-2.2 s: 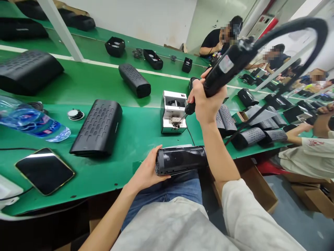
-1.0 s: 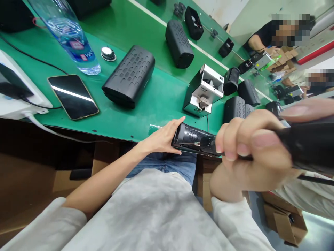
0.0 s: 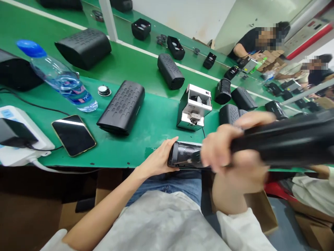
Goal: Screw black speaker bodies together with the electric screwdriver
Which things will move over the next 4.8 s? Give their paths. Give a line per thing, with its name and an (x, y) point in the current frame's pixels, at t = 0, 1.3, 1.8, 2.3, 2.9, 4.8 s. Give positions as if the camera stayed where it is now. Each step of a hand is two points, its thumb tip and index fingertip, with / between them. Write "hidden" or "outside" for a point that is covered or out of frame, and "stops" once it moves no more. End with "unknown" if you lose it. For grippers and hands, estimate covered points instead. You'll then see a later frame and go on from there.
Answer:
black electric screwdriver: (271, 143) (313, 196) (275, 182) (249, 173) (289, 89) (288, 174)
right hand: (269, 143)/(263, 121) (312, 184)/(307, 202) unknown

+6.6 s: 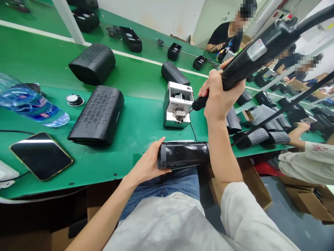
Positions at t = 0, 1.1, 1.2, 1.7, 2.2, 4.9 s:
black electric screwdriver: (241, 64) outside outside (293, 159) (285, 154) (216, 147)
black speaker body: (184, 155) (180, 153) (180, 152) (179, 155) (175, 156) (165, 78)
left hand: (168, 169)/(164, 137) (170, 167)/(162, 136) (171, 167)/(162, 136) (166, 166)/(160, 138) (165, 162)/(158, 139) unknown
right hand: (216, 69)/(215, 70) (320, 145)/outside (318, 152)/outside (252, 147)/(266, 148) (250, 148)/(257, 148) (214, 143)/(208, 141)

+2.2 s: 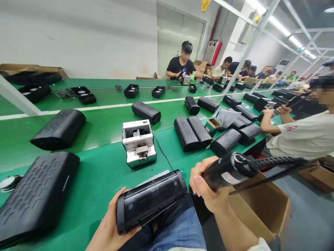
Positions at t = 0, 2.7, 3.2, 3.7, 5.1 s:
black electric screwdriver: (225, 172) (193, 170) (236, 187) hidden (58, 162)
black speaker body: (152, 199) (123, 120) stops
black speaker body: (59, 129) hidden (154, 187) (155, 199) (151, 199)
right hand: (195, 175)/(202, 173) (189, 166)/(184, 167) (231, 182)/(227, 178) unknown

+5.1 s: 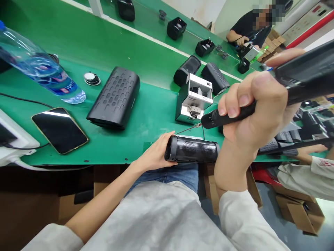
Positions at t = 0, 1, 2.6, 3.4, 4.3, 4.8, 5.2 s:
black electric screwdriver: (279, 85) (204, 86) (300, 89) (224, 115) (265, 64) (279, 57) (315, 92)
left hand: (175, 162)/(176, 131) (174, 156)/(174, 135) (175, 161)/(177, 134) (179, 172)/(177, 137) (174, 161)/(176, 134) stops
right hand: (254, 75)/(280, 64) (176, 104)/(190, 104) (262, 85)/(278, 80) (204, 110)/(218, 106) (244, 60)/(243, 68) (246, 53)/(244, 64) (272, 84)/(287, 86)

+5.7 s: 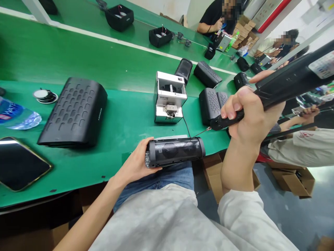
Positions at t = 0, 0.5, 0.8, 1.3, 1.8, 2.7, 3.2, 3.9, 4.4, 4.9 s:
black electric screwdriver: (274, 87) (268, 54) (261, 53) (239, 47) (222, 45) (274, 88) (274, 99) (277, 72) (223, 47) (269, 64)
right hand: (238, 81)/(252, 82) (265, 35)/(279, 38) (230, 41)/(247, 43) (203, 36)/(206, 54) (191, 47)/(202, 55) (262, 80)/(277, 69) (254, 97)/(267, 88) (257, 48)/(277, 41) (190, 59)/(199, 56) (224, 73)/(235, 68)

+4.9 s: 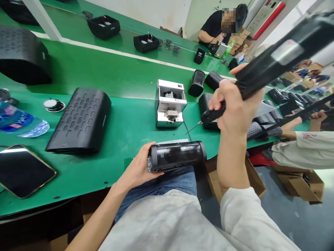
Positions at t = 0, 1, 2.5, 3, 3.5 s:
black electric screwdriver: (258, 73) (230, 112) (217, 57) (228, 60) (217, 58)
right hand: (219, 81)/(229, 76) (207, 115)/(218, 112) (187, 58)/(195, 66) (190, 67)/(197, 72) (185, 63)/(194, 70)

